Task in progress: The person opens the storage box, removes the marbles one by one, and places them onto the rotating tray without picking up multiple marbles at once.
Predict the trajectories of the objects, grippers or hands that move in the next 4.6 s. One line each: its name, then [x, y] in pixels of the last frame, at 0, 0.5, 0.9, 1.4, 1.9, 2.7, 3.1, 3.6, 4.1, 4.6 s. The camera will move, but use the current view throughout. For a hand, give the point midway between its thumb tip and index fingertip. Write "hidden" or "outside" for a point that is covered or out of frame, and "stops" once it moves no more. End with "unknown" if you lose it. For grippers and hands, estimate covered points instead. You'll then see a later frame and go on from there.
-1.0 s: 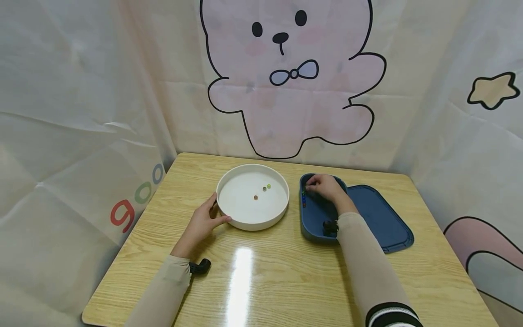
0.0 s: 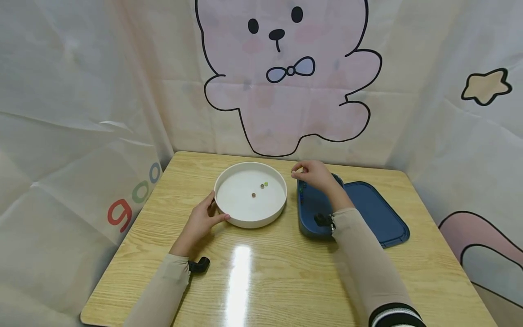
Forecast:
yellow glass marble: [293, 175] [268, 176] [259, 177] [256, 190] stops
right hand: [295, 173] [270, 177] [261, 178] [259, 178] [264, 174] [298, 169] [305, 174] [309, 175] [310, 178] [310, 181]

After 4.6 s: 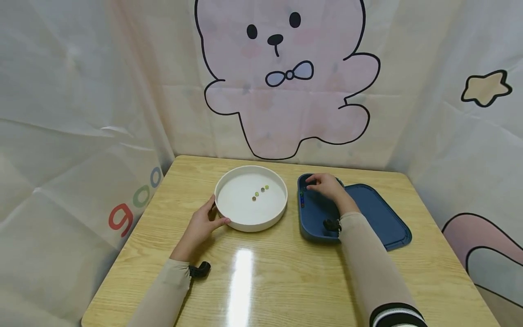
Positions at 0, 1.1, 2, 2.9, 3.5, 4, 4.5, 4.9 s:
reddish glass marble: hidden [302, 190] [296, 176] [261, 179] [252, 180] [252, 213] stops
right hand: [310, 184] [307, 189] [303, 174] [272, 177] [263, 180] [266, 177] [278, 175] [291, 174]

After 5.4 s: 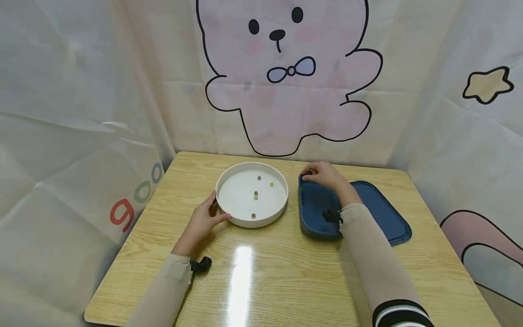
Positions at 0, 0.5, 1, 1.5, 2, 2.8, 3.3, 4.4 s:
green glass marble: hidden hidden hidden [303, 189] [304, 192] [306, 182] [303, 175] [258, 182]
right hand: [305, 176] [308, 179] [308, 184] [306, 190] [306, 193] [309, 181] [307, 175] [267, 183]

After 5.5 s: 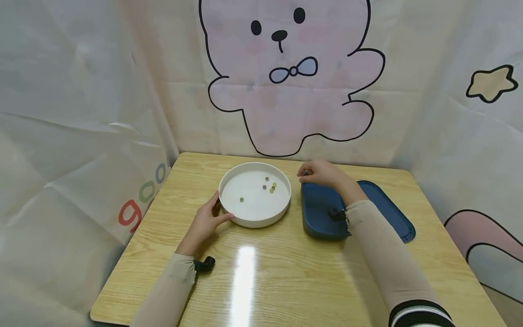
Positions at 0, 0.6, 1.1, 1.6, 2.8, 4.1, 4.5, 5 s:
pale green glass marble: hidden hidden hidden [306, 195] [302, 180] [258, 180] [245, 185] [245, 185]
right hand: [301, 180] [311, 194] [310, 191] [309, 198] [307, 183] [266, 179] [266, 175] [290, 171]

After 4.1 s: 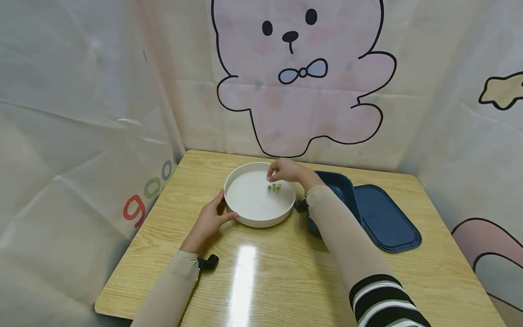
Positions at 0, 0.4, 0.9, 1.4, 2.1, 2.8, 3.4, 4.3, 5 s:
pale green glass marble: [268, 180] [254, 184] stops
blue glass marble: [325, 211] [325, 211] [325, 211] [325, 211] [325, 211] [322, 219] [323, 219] [317, 214] [305, 189]
right hand: [272, 180] [273, 176] [297, 173] [320, 185] [318, 208] [317, 222] [316, 222] [317, 214] [305, 190]

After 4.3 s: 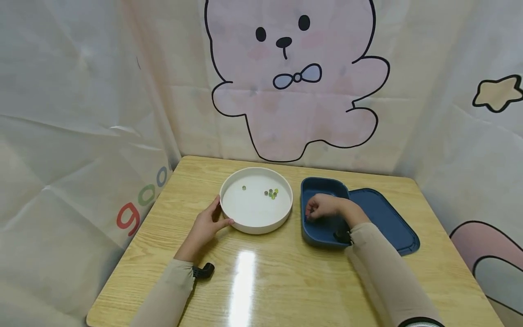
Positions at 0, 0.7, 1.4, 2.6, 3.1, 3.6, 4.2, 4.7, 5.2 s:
blue glass marble: [309, 219] [296, 193] [268, 185] [243, 191] stops
right hand: [313, 219] [301, 195] [273, 186] [313, 191] [313, 209] [315, 226] [315, 237] [316, 239] [324, 246]

